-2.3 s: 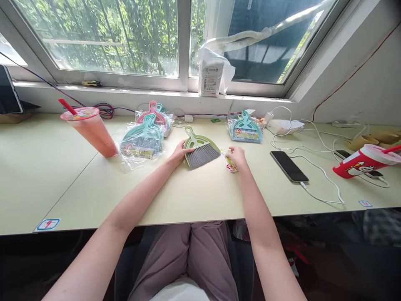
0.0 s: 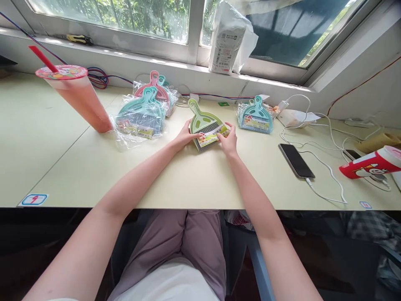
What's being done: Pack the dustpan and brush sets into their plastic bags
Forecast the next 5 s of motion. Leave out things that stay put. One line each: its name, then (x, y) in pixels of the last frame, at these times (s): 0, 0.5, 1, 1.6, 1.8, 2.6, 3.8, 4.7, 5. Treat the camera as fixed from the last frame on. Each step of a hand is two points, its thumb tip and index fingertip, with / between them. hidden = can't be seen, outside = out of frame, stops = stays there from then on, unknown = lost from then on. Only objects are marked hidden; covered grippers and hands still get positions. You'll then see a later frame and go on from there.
green dustpan and brush set: (206, 127) (206, 123) (215, 120) (223, 119) (220, 126) (211, 129) (211, 121) (211, 116) (214, 121)
yellow printed label card: (212, 135) (210, 131) (218, 127) (229, 126) (226, 132) (218, 133) (216, 131) (218, 125) (219, 127)
clear plastic bag: (135, 129) (135, 129) (135, 129) (180, 105) (175, 112) (185, 106) (213, 113) (213, 112) (215, 118)
left hand: (203, 136)/(198, 120) (201, 135)/(195, 117) (196, 125)/(195, 115) (186, 128)/(197, 130) (184, 131)/(187, 135) (180, 122)/(183, 120) (205, 134)/(195, 121) (206, 130)/(210, 130) (216, 140)/(210, 130)
right hand: (218, 134)/(225, 123) (224, 131)/(234, 124) (219, 131)/(222, 129) (227, 131)/(230, 129) (226, 135)/(228, 132) (215, 134)/(219, 132) (211, 133)/(217, 132) (213, 131)/(218, 128) (215, 132)/(219, 130)

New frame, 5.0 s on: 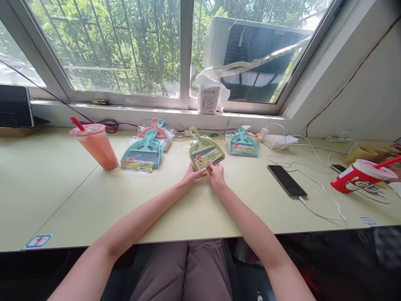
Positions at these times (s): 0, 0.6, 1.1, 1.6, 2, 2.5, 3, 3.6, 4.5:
yellow printed label card: (208, 158) (207, 161) (209, 159) (204, 159) (202, 162) (203, 161) (205, 163) (209, 159) (200, 161)
clear plastic bag: (206, 150) (204, 153) (205, 151) (202, 156) (201, 158) (202, 158) (203, 158) (209, 153) (200, 153)
left hand: (208, 169)/(204, 160) (200, 162)/(198, 159) (202, 163)/(197, 160) (195, 161)/(194, 158) (194, 163)/(195, 160) (195, 162)/(196, 162) (198, 168)/(199, 165) (202, 170)/(196, 150) (192, 161)/(189, 157)
right hand: (208, 161)/(212, 160) (208, 163)/(211, 159) (208, 163)/(211, 159) (226, 155)/(223, 155) (219, 164)/(221, 159) (219, 156)/(218, 157) (218, 158)/(219, 159) (223, 158)/(225, 153) (211, 160)/(215, 153)

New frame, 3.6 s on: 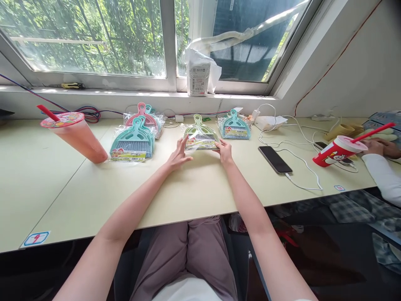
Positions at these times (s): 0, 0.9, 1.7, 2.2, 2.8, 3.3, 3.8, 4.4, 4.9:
green dustpan and brush set: (200, 136) (192, 136) (238, 131) (235, 125) (233, 121) (234, 120) (234, 120) (236, 127) (236, 127)
yellow printed label card: (201, 143) (193, 146) (237, 141) (234, 134) (233, 131) (238, 129) (238, 129) (237, 135) (237, 135)
clear plastic bag: (200, 137) (192, 138) (238, 133) (235, 127) (233, 123) (234, 121) (234, 120) (236, 128) (236, 128)
left hand: (194, 155)/(187, 135) (184, 147)/(181, 143) (224, 139)/(221, 136) (226, 132)/(222, 127) (227, 130)/(218, 121) (226, 130)/(220, 124) (225, 128)/(221, 124) (222, 140)/(221, 134) (124, 148)/(117, 141)
right hand: (215, 142)/(217, 137) (203, 144)/(207, 137) (246, 143)/(249, 141) (245, 133)/(248, 133) (244, 130)/(246, 125) (229, 129)/(228, 132) (228, 128)/(228, 132) (226, 134)/(226, 139) (215, 149)/(217, 154)

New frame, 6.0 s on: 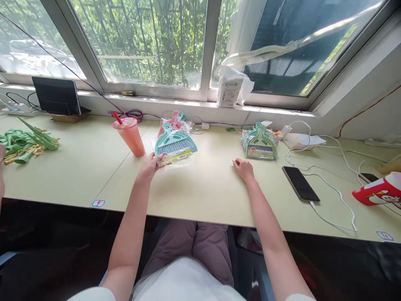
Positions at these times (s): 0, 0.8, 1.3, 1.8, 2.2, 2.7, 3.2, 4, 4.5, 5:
teal dustpan: (174, 144) (221, 140) (219, 142) (223, 149) (203, 145) (220, 149) (221, 151) (223, 158) (239, 152) (233, 155)
teal hand brush: (175, 146) (222, 143) (220, 144) (224, 150) (206, 146) (223, 153) (223, 155) (226, 162) (240, 156) (235, 158)
yellow printed label card: (175, 156) (224, 151) (224, 152) (227, 158) (239, 165) hidden hidden hidden hidden hidden
clear plastic bag: (174, 148) (222, 144) (220, 146) (224, 151) (203, 147) (221, 152) (221, 152) (210, 133) (187, 138) (174, 137)
left hand: (165, 158)/(163, 157) (216, 151)/(215, 148) (217, 157)/(216, 151) (212, 146)/(219, 150) (202, 147)/(204, 148) (215, 158)/(217, 155) (215, 157)/(218, 156) (184, 145)/(193, 139) (176, 145)/(192, 140) (179, 145)/(176, 140)
right hand: (234, 165)/(235, 170) (229, 155)/(228, 157) (230, 155)/(228, 158) (233, 155)/(233, 161) (245, 162)/(247, 162) (237, 160)/(235, 160) (229, 162)/(229, 165) (235, 165)/(238, 165) (244, 165)/(251, 166) (241, 166)/(247, 166)

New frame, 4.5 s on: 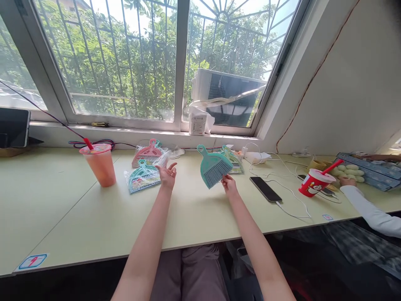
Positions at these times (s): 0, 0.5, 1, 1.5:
teal dustpan: (214, 166) (210, 170) (211, 168) (205, 177)
teal hand brush: (216, 170) (212, 172) (213, 171) (207, 180)
clear plastic bag: (167, 157) (153, 157) (144, 169) (144, 169)
left hand: (155, 165)/(171, 159) (158, 164)/(155, 161) (176, 169)/(177, 168) (191, 172)/(194, 172)

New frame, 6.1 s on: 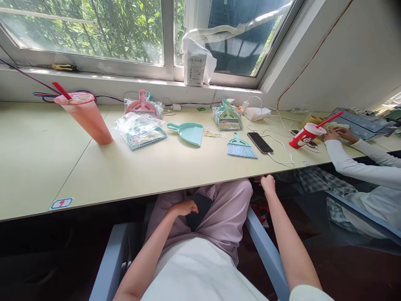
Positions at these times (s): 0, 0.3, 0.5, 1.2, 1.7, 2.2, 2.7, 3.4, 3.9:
teal dustpan: (190, 133) (190, 133) (190, 133) (190, 133) (190, 133) (190, 133) (192, 138) stops
teal hand brush: (239, 147) (239, 147) (239, 147) (239, 147) (239, 147) (239, 147) (227, 153) (193, 142) (192, 142)
left hand: (196, 209)/(197, 216) (207, 203)/(219, 205) (191, 168)/(196, 168) (186, 163)/(188, 166) (186, 166)/(190, 169) (189, 149)/(184, 155) (178, 137)/(178, 136) (177, 137)/(178, 130) (188, 137)/(187, 137)
right hand: (260, 175)/(257, 175) (274, 166)/(270, 165) (259, 158)/(259, 151) (250, 160)/(251, 153) (251, 161)/(251, 155) (248, 143)/(247, 141) (228, 145)/(229, 144) (197, 131)/(200, 130) (193, 129)/(195, 134)

